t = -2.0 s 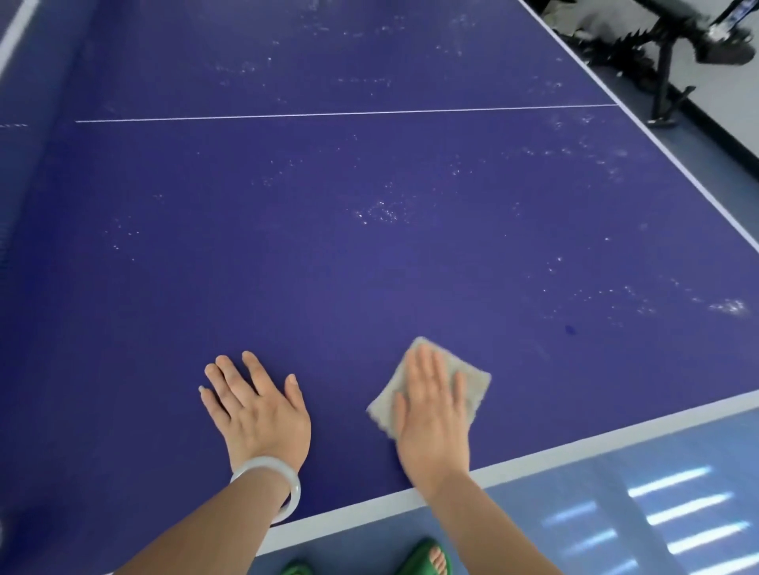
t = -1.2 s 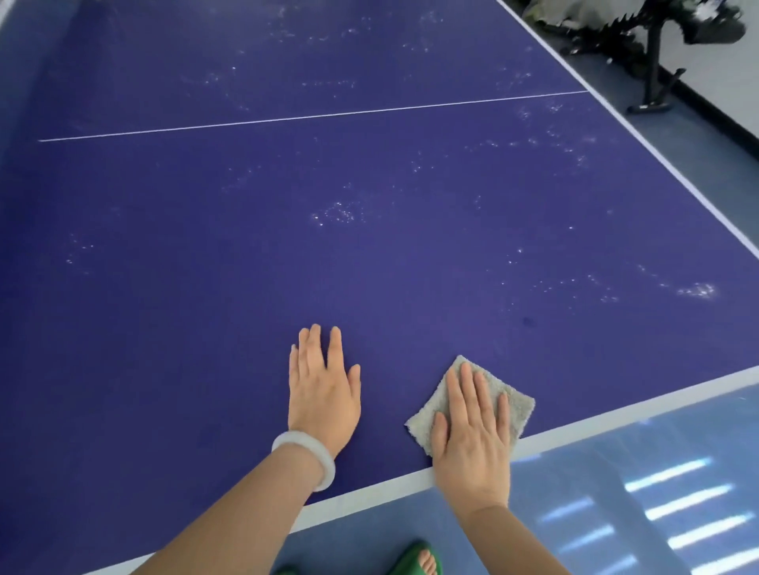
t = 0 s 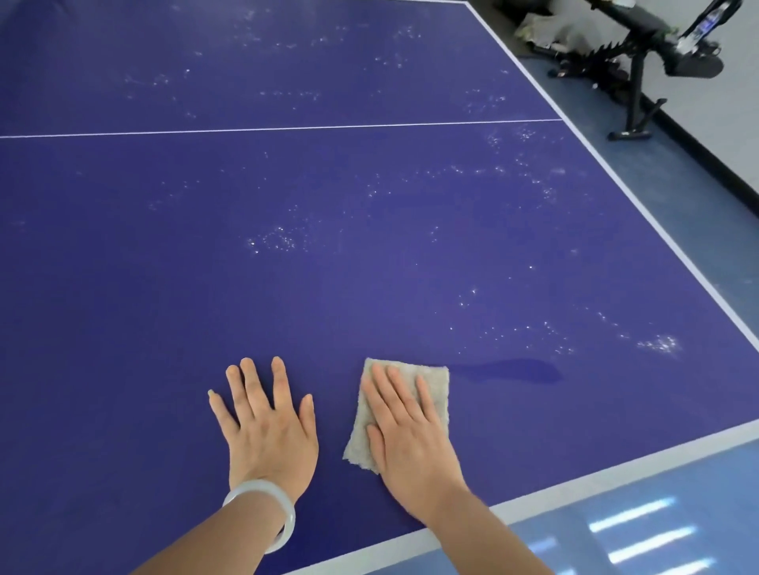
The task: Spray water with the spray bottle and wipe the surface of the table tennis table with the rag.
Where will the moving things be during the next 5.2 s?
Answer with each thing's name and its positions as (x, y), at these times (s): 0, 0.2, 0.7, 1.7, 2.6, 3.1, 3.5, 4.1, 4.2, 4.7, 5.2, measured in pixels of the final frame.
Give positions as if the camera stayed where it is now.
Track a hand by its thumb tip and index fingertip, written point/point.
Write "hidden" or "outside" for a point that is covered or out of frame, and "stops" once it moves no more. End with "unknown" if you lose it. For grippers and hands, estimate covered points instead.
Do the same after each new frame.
light grey rag: (398, 415) (502, 355) (460, 312) (362, 332) (486, 299) (444, 324) (504, 401) (653, 418) (636, 418) (613, 374) (634, 374)
left hand: (302, 400)/(269, 371) (302, 399)/(268, 372) (301, 399)/(267, 372) (302, 399)/(269, 373) (303, 401)/(272, 372) (304, 400)/(274, 372) (301, 399)/(267, 373) (471, 392)/(440, 358) (470, 391)/(438, 359) stops
right hand: (374, 422)/(372, 379) (483, 352)/(487, 322) (445, 319)/(439, 297) (341, 335)/(345, 298) (465, 288)/(484, 268) (423, 319)/(437, 292) (486, 405)/(479, 369) (631, 410)/(638, 378) (611, 410)/(619, 377) (593, 370)/(589, 341) (614, 367)/(616, 343)

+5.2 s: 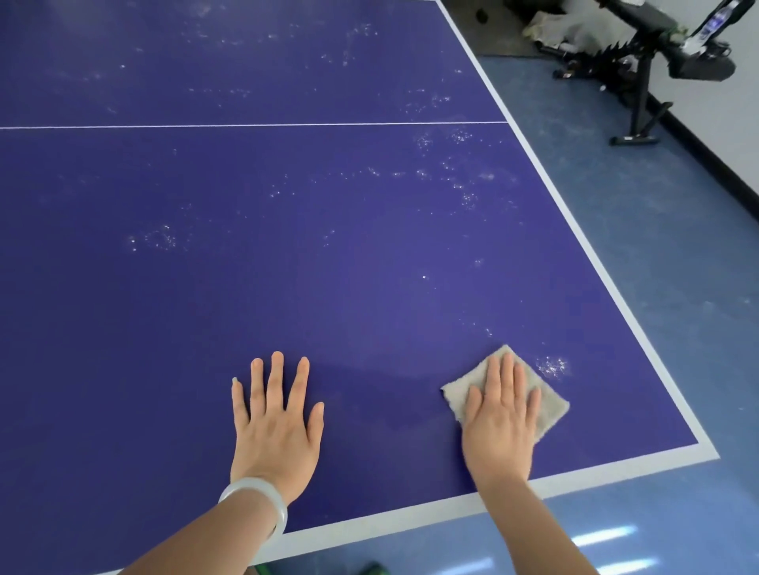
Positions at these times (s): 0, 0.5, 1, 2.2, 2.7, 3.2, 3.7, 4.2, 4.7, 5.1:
light grey rag: (505, 397) (481, 340) (480, 338) (502, 268) (435, 324) (473, 349) (521, 364) (636, 357) (622, 340) (511, 298)
left hand: (313, 404)/(296, 371) (313, 408)/(296, 371) (375, 352)/(353, 327) (379, 355)/(353, 324) (378, 355)/(353, 325) (377, 354)/(351, 322) (375, 355)/(349, 327) (440, 355)/(401, 330) stops
right hand: (482, 389)/(498, 362) (460, 337)/(471, 308) (462, 335)/(472, 307) (490, 267)/(490, 245) (415, 329)/(416, 295) (454, 355)/(456, 318) (504, 364)/(506, 328) (623, 352)/(620, 327) (612, 338)/(602, 314) (499, 302)/(485, 277)

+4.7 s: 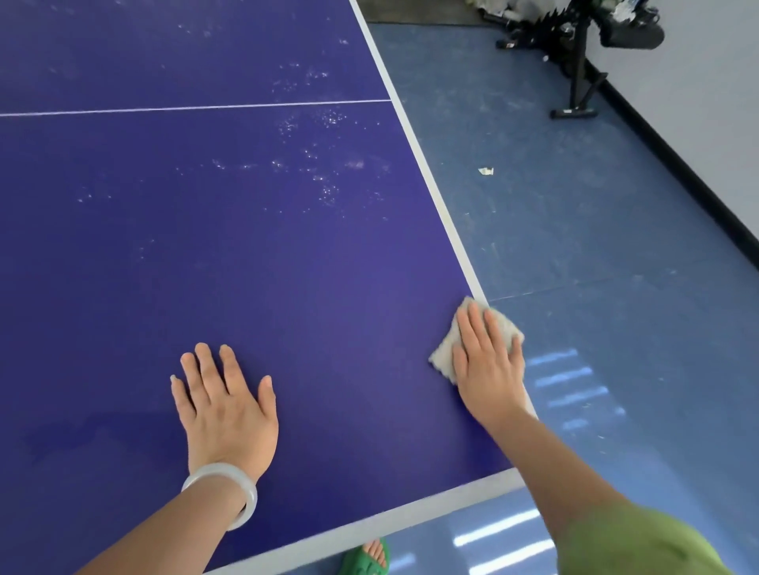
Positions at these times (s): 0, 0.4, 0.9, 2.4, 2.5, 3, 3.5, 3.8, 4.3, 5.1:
light grey rag: (477, 346) (354, 309) (398, 308) (410, 286) (411, 285) (413, 239) (380, 221) (392, 178) (386, 130) (361, 130)
left hand: (257, 381)/(216, 359) (261, 381)/(216, 360) (261, 378)/(219, 358) (258, 375)/(221, 363) (258, 348)/(239, 342) (278, 251)/(243, 246) (279, 254)/(242, 241) (277, 251)/(241, 246) stops
right hand: (463, 346)/(462, 317) (333, 316)/(331, 285) (380, 307)/(390, 276) (390, 288)/(403, 257) (389, 288)/(401, 256) (394, 241)/(403, 216) (365, 228)/(357, 205) (376, 180)/(378, 156) (368, 129)/(379, 107) (345, 130)/(347, 113)

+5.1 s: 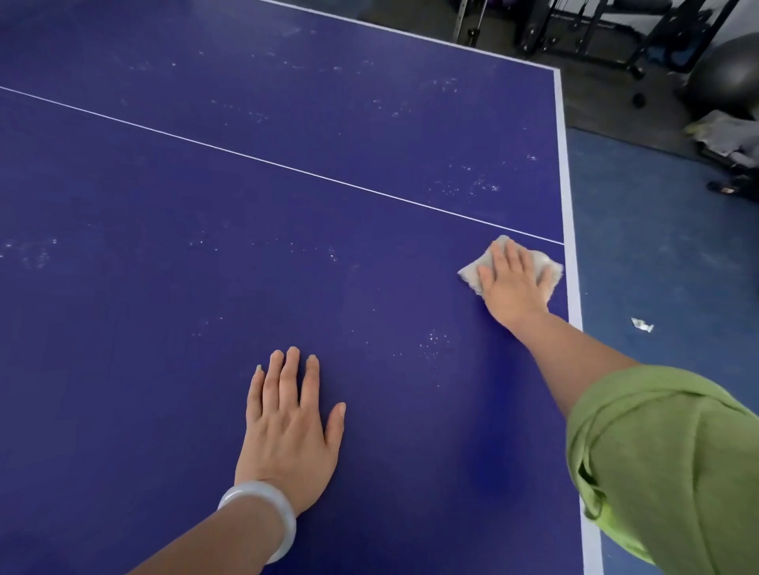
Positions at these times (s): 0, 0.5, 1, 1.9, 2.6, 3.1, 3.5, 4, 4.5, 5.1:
light grey rag: (511, 272) (497, 301) (524, 324) (451, 411) (444, 431) (424, 408) (355, 423) (383, 388) (300, 327) (197, 336)
left hand: (334, 403)/(303, 369) (334, 403)/(303, 369) (335, 404)/(303, 366) (338, 404)/(305, 363) (337, 404)/(307, 362) (233, 406)/(223, 365) (63, 398)/(23, 360) (61, 400)/(35, 370) (64, 406)/(43, 378) (107, 341)/(109, 314)
right hand: (491, 266)/(502, 244) (474, 301)/(480, 270) (502, 320)/(512, 289) (421, 424)/(420, 376) (415, 438)/(436, 392) (393, 412)/(418, 369) (323, 421)/(361, 384) (352, 377)/(397, 348) (273, 324)/(300, 291) (165, 343)/(191, 301)

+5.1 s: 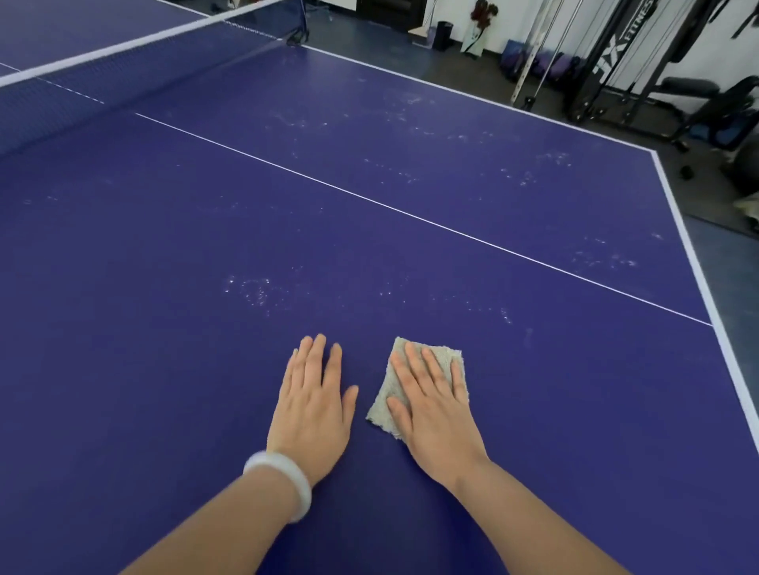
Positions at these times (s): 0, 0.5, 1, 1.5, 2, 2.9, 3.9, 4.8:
light grey rag: (420, 388) (527, 332) (522, 327) (529, 298) (481, 260) (419, 347) (353, 393) (397, 342)
left hand: (349, 385)/(328, 356) (353, 367)/(325, 340) (356, 364)/(327, 334) (353, 366)/(326, 341) (352, 366)/(326, 340) (353, 368)/(328, 345) (164, 349)/(165, 324) (165, 351)/(167, 327)
right hand: (398, 393)/(403, 352) (506, 323)/(525, 301) (501, 317)/(522, 298) (509, 285)/(529, 272) (465, 258)/(473, 239) (395, 347)/(412, 324) (327, 383)/(363, 364) (373, 331)/(406, 315)

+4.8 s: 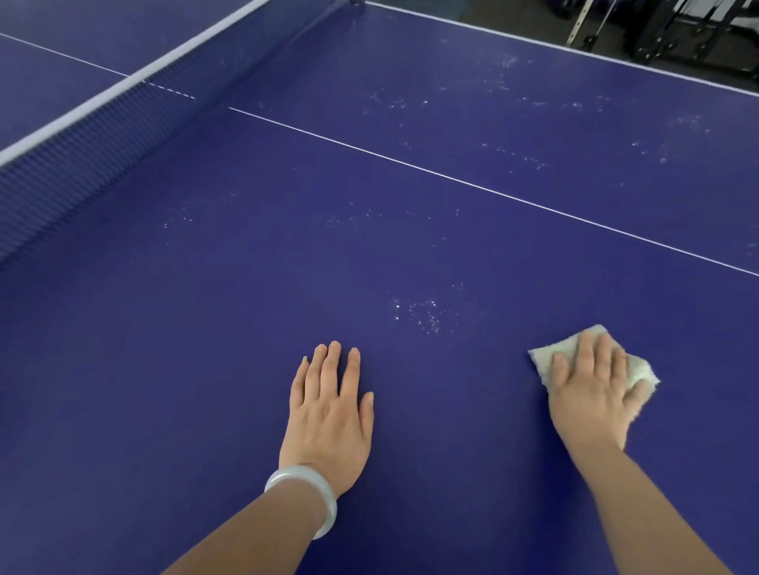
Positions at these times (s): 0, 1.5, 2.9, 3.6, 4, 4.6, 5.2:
light grey rag: (593, 370) (494, 311) (492, 272) (433, 214) (500, 222) (376, 201) (356, 240)
left hand: (362, 393)/(345, 362) (363, 399)/(344, 364) (255, 274)/(237, 255) stops
right hand: (566, 359)/(592, 337) (463, 307)/(501, 282) (468, 257)/(499, 250) (419, 205)/(435, 194) (484, 209)/(496, 206) (362, 200)/(371, 179) (340, 242)/(352, 219)

